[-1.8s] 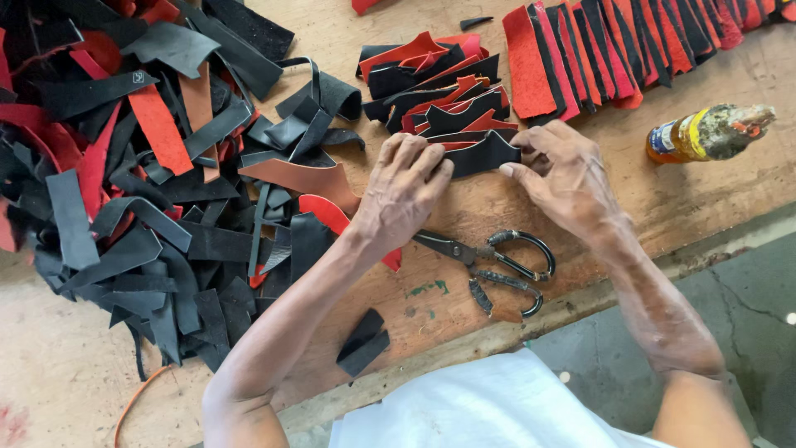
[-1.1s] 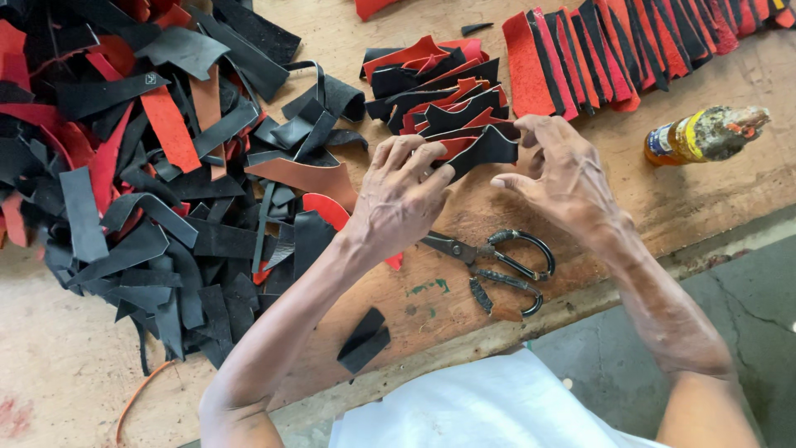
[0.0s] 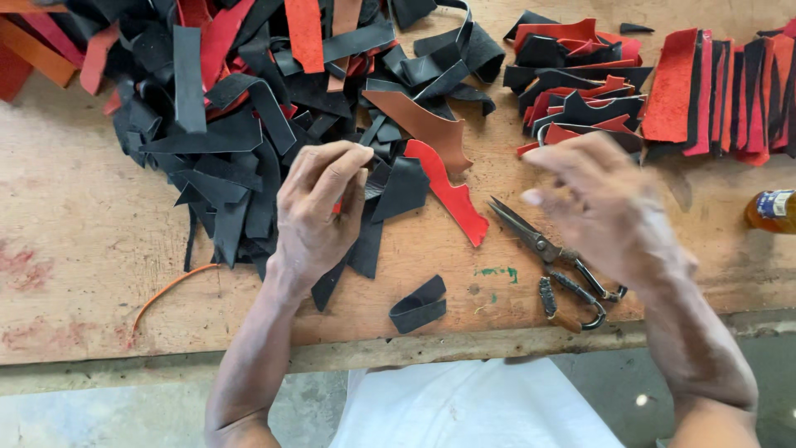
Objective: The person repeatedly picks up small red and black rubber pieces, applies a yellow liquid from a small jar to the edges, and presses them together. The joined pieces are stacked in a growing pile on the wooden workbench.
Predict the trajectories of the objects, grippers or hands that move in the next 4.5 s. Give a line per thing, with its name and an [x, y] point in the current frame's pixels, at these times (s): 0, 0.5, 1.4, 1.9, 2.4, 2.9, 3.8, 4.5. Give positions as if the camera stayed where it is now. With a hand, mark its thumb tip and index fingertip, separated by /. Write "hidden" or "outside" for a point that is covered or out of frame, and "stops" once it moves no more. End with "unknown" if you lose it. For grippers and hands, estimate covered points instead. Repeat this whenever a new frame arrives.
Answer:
black-handled scissors: [556, 259] [556, 259] [565, 278] [475, 270] [439, 279] stops
small glass jar of yellow glue: [774, 210] [774, 210] [774, 210] [774, 210] [631, 285] [606, 333] [594, 309] [594, 309]
glue-crusted jar lid: outside outside outside outside [683, 306] [700, 367] [666, 260] [666, 260]
long row of red and black strips: [734, 96] [734, 96] [734, 96] [734, 96] [734, 96] [734, 96] [734, 96] [790, 81]
left hand: [364, 168]/[367, 148] [378, 222]/[398, 197] [508, 267]/[554, 247] [442, 249]/[478, 235] [643, 332]/[722, 253] [620, 381]/[647, 339] [685, 252]/[751, 200] [704, 155]/[761, 114]
right hand: [531, 200]/[532, 164] [459, 242]/[447, 212] [614, 279]/[624, 246] outside [654, 302]/[701, 278] [675, 398]/[713, 381] [772, 265]/outside outside

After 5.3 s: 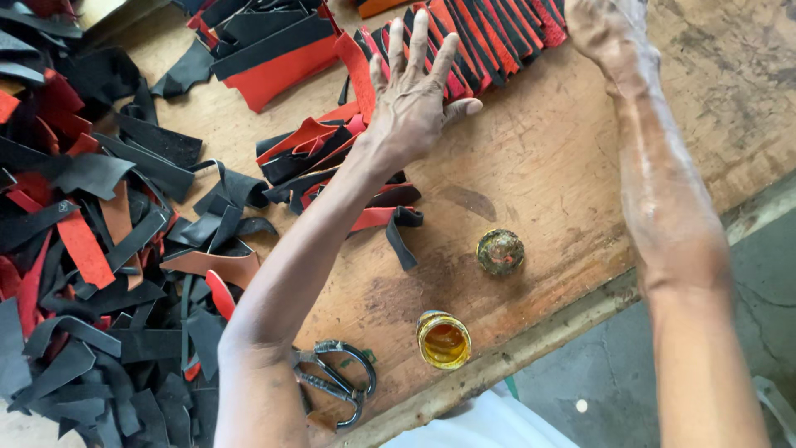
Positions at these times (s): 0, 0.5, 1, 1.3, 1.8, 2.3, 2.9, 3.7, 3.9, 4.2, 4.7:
black curved rubber piece: [398, 236] [398, 236] [398, 236] [398, 236] [398, 236] [398, 263] [393, 295] [387, 307] [376, 308] [372, 306] [374, 312]
small glass jar of yellow glue: [443, 341] [443, 341] [443, 341] [443, 341] [470, 315] [491, 314] [491, 314] [468, 296] [463, 288] [463, 293] [464, 346]
glue-crusted jar lid: [500, 251] [500, 251] [396, 265] [322, 333] [321, 341] [320, 350] [320, 350] [320, 350] [320, 350] [320, 350] hidden
long row of red and black strips: [473, 35] [449, 149] stops
left hand: [477, 110]/[456, 33] [400, 223]/[410, 196] [407, 325]/[404, 265] [339, 338]/[339, 311] [405, 264]/[374, 241] [378, 265]/[399, 243] [393, 278]/[371, 262] [397, 300]/[398, 275] [389, 302]/[394, 269] [385, 302]/[392, 268] [381, 311]/[386, 258]

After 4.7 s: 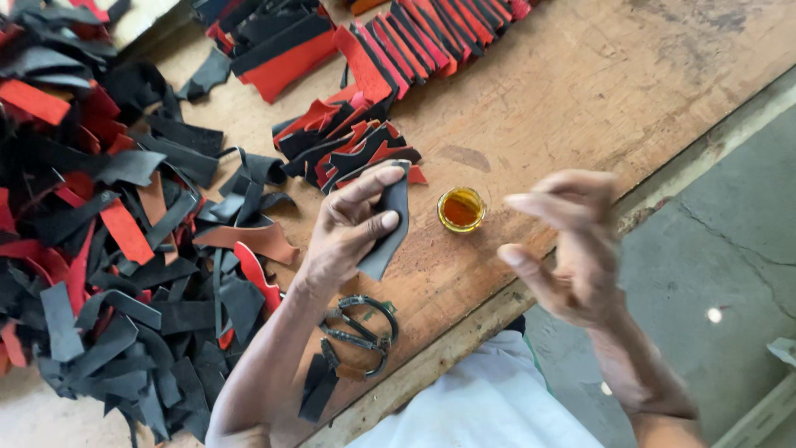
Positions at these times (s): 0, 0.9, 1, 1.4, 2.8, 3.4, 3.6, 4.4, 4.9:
black curved rubber piece: [389, 224] [402, 232] [402, 232] [400, 232] [394, 227] [404, 211] [398, 190] [399, 180] [400, 193]
left hand: [395, 219]/[396, 173] [403, 222]/[415, 169] [403, 219]/[413, 165] [405, 216]/[415, 166] [388, 235]/[393, 176] [396, 222]/[399, 153] [391, 202]/[387, 130] [392, 198]/[387, 128] [394, 210]/[392, 140]
right hand: [502, 251]/[520, 195] [443, 272]/[438, 174] [439, 271]/[433, 187] [438, 251]/[431, 198] [480, 263]/[485, 184] [447, 289]/[426, 206] [442, 282]/[418, 216] [430, 270]/[410, 220] [434, 264]/[394, 253]

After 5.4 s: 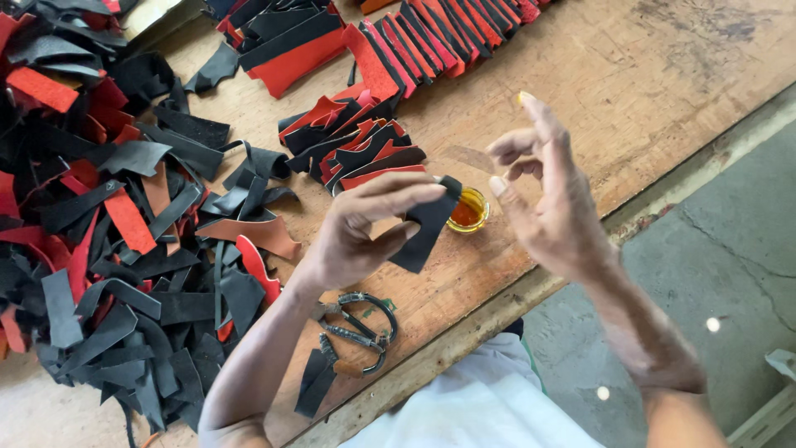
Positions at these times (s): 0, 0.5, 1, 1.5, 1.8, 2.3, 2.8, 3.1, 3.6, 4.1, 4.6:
black curved rubber piece: [428, 224] [524, 168] [658, 52] outside outside outside outside outside outside [649, 8] [591, 13]
left hand: [411, 238]/[436, 191] [469, 221]/[527, 190] [556, 68]/[577, 54] outside/[586, 26] [588, 8]/outside [607, 23]/[635, 7] [556, 73]/[598, 43] [573, 66]/[611, 28] [574, 80]/[614, 47] [581, 30]/[618, 3] [383, 148]/[386, 143]
right hand: [490, 177]/[523, 92] [522, 196]/[553, 138] [622, 95]/[666, 44] [622, 45]/outside [625, 55]/[636, 27] [646, 52]/[648, 32] [605, 108]/[629, 59] [600, 80]/[635, 28] [600, 85]/[654, 33] [596, 90]/[651, 36] [546, 162]/[565, 122]

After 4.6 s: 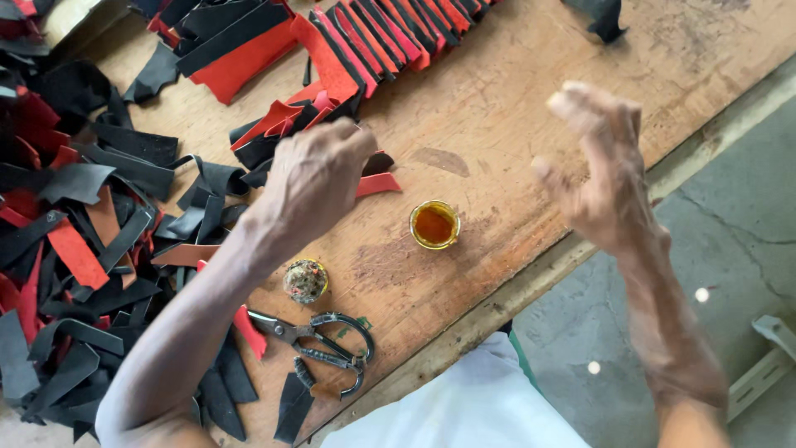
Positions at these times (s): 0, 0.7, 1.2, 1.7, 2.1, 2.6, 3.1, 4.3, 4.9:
narrow red rubber strip: [376, 184] [363, 169] [357, 159] [391, 169] [397, 166] [386, 134] [384, 121] [486, 128] [614, 34]
left hand: [358, 160]/[360, 154] [346, 173]/[335, 164] [347, 178]/[354, 136] [372, 188]/[393, 127] [375, 184]/[397, 119] [367, 164]/[379, 89] [368, 153]/[374, 74] [468, 170]/[511, 125] [590, 44]/[629, 16]
right hand: [534, 162]/[553, 118] [450, 264]/[436, 221] [473, 273]/[469, 232] [436, 224]/[447, 112] [430, 223]/[436, 104] [414, 241]/[398, 158] [402, 249]/[380, 202] [560, 161]/[544, 97] [623, 63]/[672, 15]

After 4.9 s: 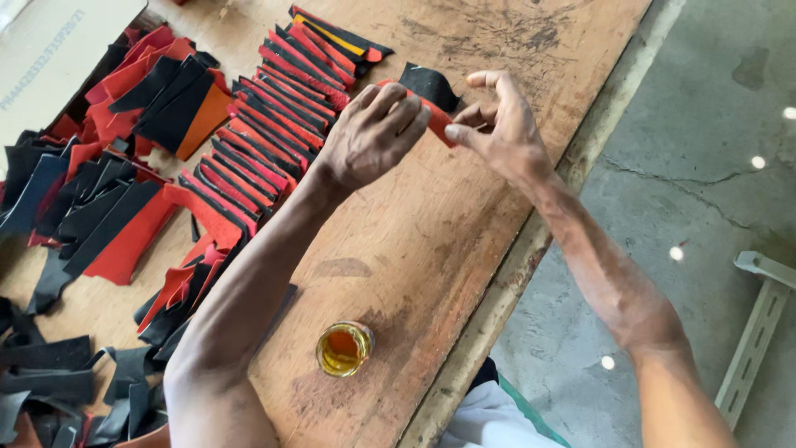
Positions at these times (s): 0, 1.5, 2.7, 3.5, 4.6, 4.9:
black curved rubber piece: [429, 85] [439, 99] [423, 83] [417, 72] [376, 128] [376, 128]
narrow red rubber strip: [429, 115] [435, 83] [425, 91] [418, 77] [394, 120] [394, 120]
left hand: [409, 134]/[423, 109] [406, 114]/[432, 81] [420, 135]/[438, 99] [399, 122]/[435, 92] [346, 232]/[370, 196] [241, 318]/[233, 307]
right hand: [449, 132]/[470, 80] [456, 83]/[476, 46] [459, 109]/[456, 70] [451, 121]/[446, 67] [414, 166]/[391, 128] [386, 327]/[352, 278]

